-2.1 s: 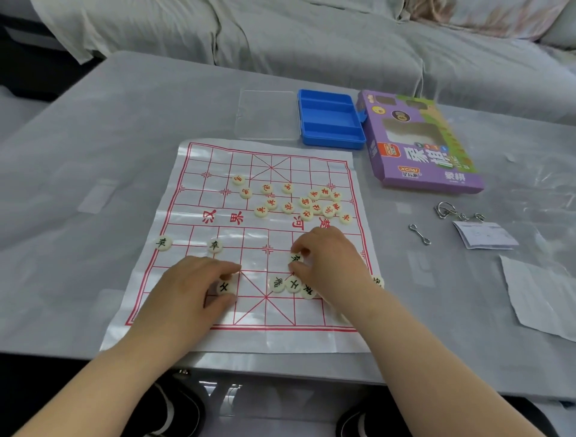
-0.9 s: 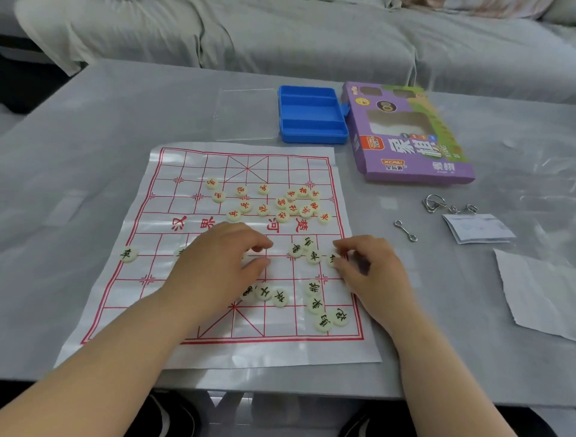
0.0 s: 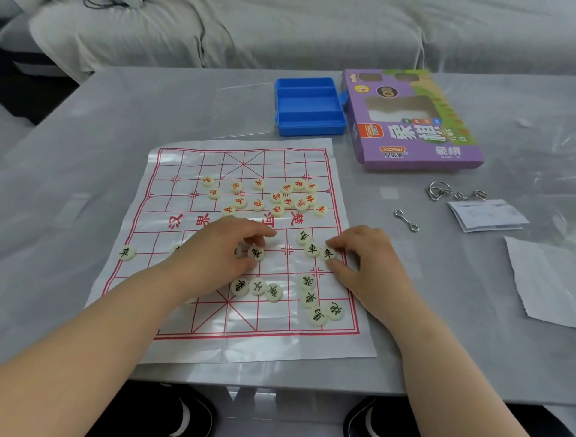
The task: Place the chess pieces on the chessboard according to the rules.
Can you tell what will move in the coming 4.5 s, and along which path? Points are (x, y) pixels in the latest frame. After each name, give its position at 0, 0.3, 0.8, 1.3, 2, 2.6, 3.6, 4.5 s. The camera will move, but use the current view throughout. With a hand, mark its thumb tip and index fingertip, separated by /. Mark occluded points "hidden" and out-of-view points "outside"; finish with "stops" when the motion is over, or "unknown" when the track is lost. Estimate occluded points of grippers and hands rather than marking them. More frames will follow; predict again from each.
black soldier chess piece: (328, 253) (331, 249) (287, 249) stops
black elephant chess piece: (256, 253) (253, 253) (231, 257) (267, 266) stops
black horse chess piece: (318, 316) (318, 316) (318, 316) (318, 316) (318, 316) (318, 316) (303, 309) (297, 313)
black chariot chess piece: (312, 250) (312, 250) (312, 250) (312, 250) (310, 249) (306, 264) (314, 261) (314, 261)
left hand: (261, 252)/(284, 223) (256, 252)/(278, 223) (234, 254)/(253, 229) (270, 265)/(292, 241) (314, 234)/(312, 223) (313, 241)/(320, 228) (226, 301)/(228, 288) (228, 300)/(228, 291)
right hand: (325, 251)/(321, 232) (325, 249)/(323, 233) (281, 240)/(279, 223) (335, 242)/(330, 229) (344, 278)/(341, 255) (340, 280)/(331, 259) (298, 311)/(306, 304) (259, 318)/(279, 299)

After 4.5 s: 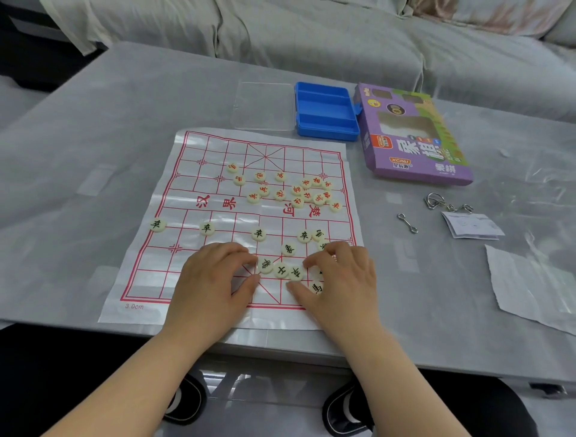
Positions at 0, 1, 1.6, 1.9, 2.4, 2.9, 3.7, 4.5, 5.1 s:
black soldier chess piece: (296, 273) (354, 240) stops
black cannon chess piece: hidden (360, 270) (360, 270) (360, 270) hidden hidden hidden (360, 270) (338, 244)
black horse chess piece: (319, 234) (319, 234) (319, 234) (324, 246) (319, 270) stops
left hand: (258, 274)/(252, 268) (305, 239)/(301, 222) (332, 231)/(337, 216) (339, 243)/(342, 228) (309, 265)/(297, 246) (294, 262)/(279, 222) (264, 224)/(265, 202) (270, 276)/(267, 260) (266, 278)/(265, 259)
right hand: (282, 293)/(300, 279) (351, 241)/(341, 221) (350, 243)/(345, 228) (350, 242)/(344, 226) (342, 245)/(336, 232) (325, 266)/(317, 253) (328, 264)/(323, 255) (358, 275)/(359, 252) (337, 242)/(334, 222)

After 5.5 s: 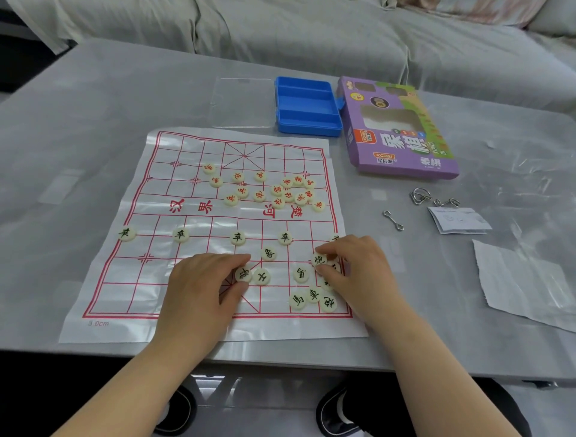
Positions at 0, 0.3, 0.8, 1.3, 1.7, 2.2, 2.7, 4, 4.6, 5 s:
black elephant chess piece: (243, 274) (243, 274) (232, 274) (207, 294) stops
black cannon chess piece: (328, 304) (328, 304) (328, 304) (326, 303) (327, 302) (219, 258) (195, 261) (146, 259) stops
left hand: (247, 278)/(245, 263) (247, 282)/(244, 259) (232, 277)/(233, 252) (212, 302)/(208, 281) (159, 296)/(160, 276) (138, 286)/(147, 272) (138, 289)/(151, 288) (130, 301)/(110, 247) (127, 297)/(119, 256) (131, 290)/(146, 277)
right hand: (314, 255)/(311, 237) (311, 252)/(308, 235) (335, 272)/(330, 258) (321, 317)/(329, 303) (315, 304)/(327, 289) (208, 253)/(205, 231) (183, 251)/(181, 223) (128, 255)/(124, 240) (130, 249)/(124, 226) (278, 275)/(279, 261)

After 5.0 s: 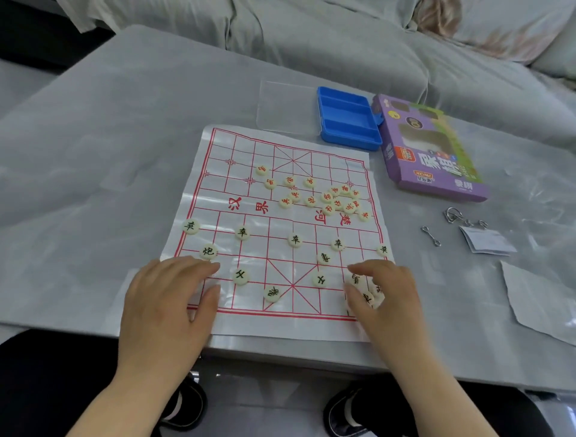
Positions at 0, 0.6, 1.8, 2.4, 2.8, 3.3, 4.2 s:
black general chess piece: (379, 290) (378, 290) (365, 281) (368, 284) (371, 288) (373, 288) (292, 311)
left hand: (216, 283)/(217, 271) (286, 295)/(265, 292) (273, 299)/(263, 290) (274, 302)/(263, 290) (265, 302)/(257, 283) (246, 295)/(239, 280) (245, 292)/(240, 278)
right hand: (340, 280)/(340, 266) (368, 301)/(368, 285) (366, 281)/(370, 261) (359, 291)/(365, 280) (366, 284)/(373, 262) (369, 282)/(370, 269) (294, 318)/(287, 289)

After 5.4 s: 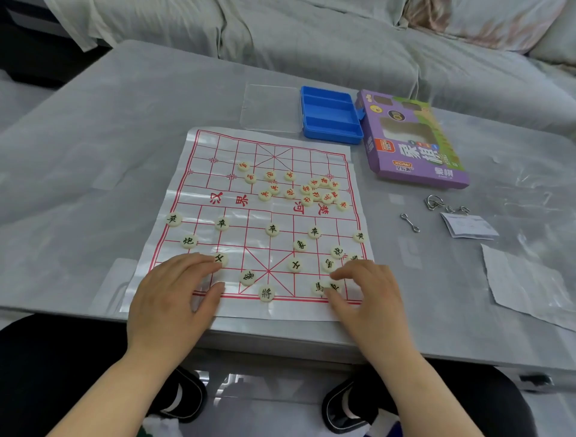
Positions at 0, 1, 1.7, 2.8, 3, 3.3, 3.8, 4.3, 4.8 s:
black horse chess piece: (320, 287) (320, 287) (320, 287) (321, 285) (353, 286) (358, 297) (349, 298) (353, 298) hidden
black chariot chess piece: (354, 259) (357, 257) (373, 298) stops
black chariot chess piece: (334, 287) (334, 287) (334, 287) (334, 287) (334, 287) (334, 287) (334, 287) (335, 289) (315, 283)
left hand: (220, 280)/(217, 265) (299, 287)/(279, 281) (297, 290)/(278, 280) (289, 297)/(278, 280) (290, 297)/(279, 281) (289, 297)/(278, 281) (290, 298)/(278, 282) (295, 295)/(279, 274) (298, 282)/(294, 271)
right hand: (323, 285)/(327, 278) (348, 249)/(352, 238) (364, 297)/(359, 280) (314, 288)/(314, 280) (343, 288)/(345, 276) (351, 302)/(349, 286) (341, 300)/(341, 289) (325, 292)/(329, 279) (309, 284)/(312, 273)

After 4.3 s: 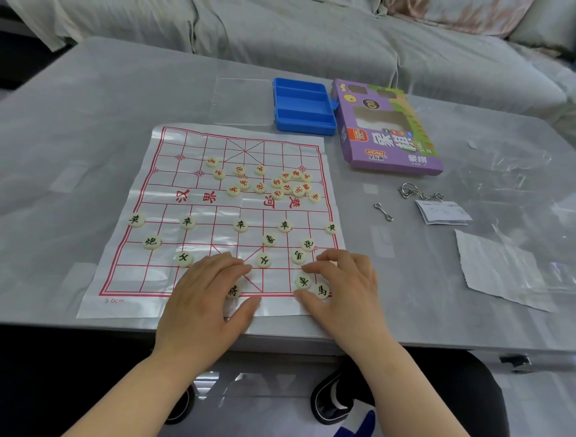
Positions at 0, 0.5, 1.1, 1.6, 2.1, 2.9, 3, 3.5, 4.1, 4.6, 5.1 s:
black advisor chess piece: (264, 260) (264, 260) (264, 260) (264, 260) (263, 261) (263, 266) (268, 269) (266, 290) (261, 288) stops
black chariot chess piece: (304, 282) (280, 278) (179, 276) (134, 277) (126, 283) (107, 287) stops
left hand: (259, 290)/(247, 270) (255, 277)/(249, 267) (179, 267)/(184, 259) (127, 274)/(138, 256) (130, 288)/(131, 284) (106, 292)/(112, 256) (126, 290)/(132, 259) (206, 288)/(210, 271) (209, 288)/(206, 292) (207, 289)/(203, 292) (203, 296)/(202, 293)
right hand: (292, 286)/(299, 273) (271, 278)/(277, 268) (265, 274)/(268, 256) (264, 265)/(264, 248) (263, 273)/(269, 258) (260, 271)/(270, 263) (262, 271)/(275, 263) (265, 290)/(274, 282) (253, 289)/(271, 286) (312, 265)/(316, 252) (299, 250)/(293, 230)

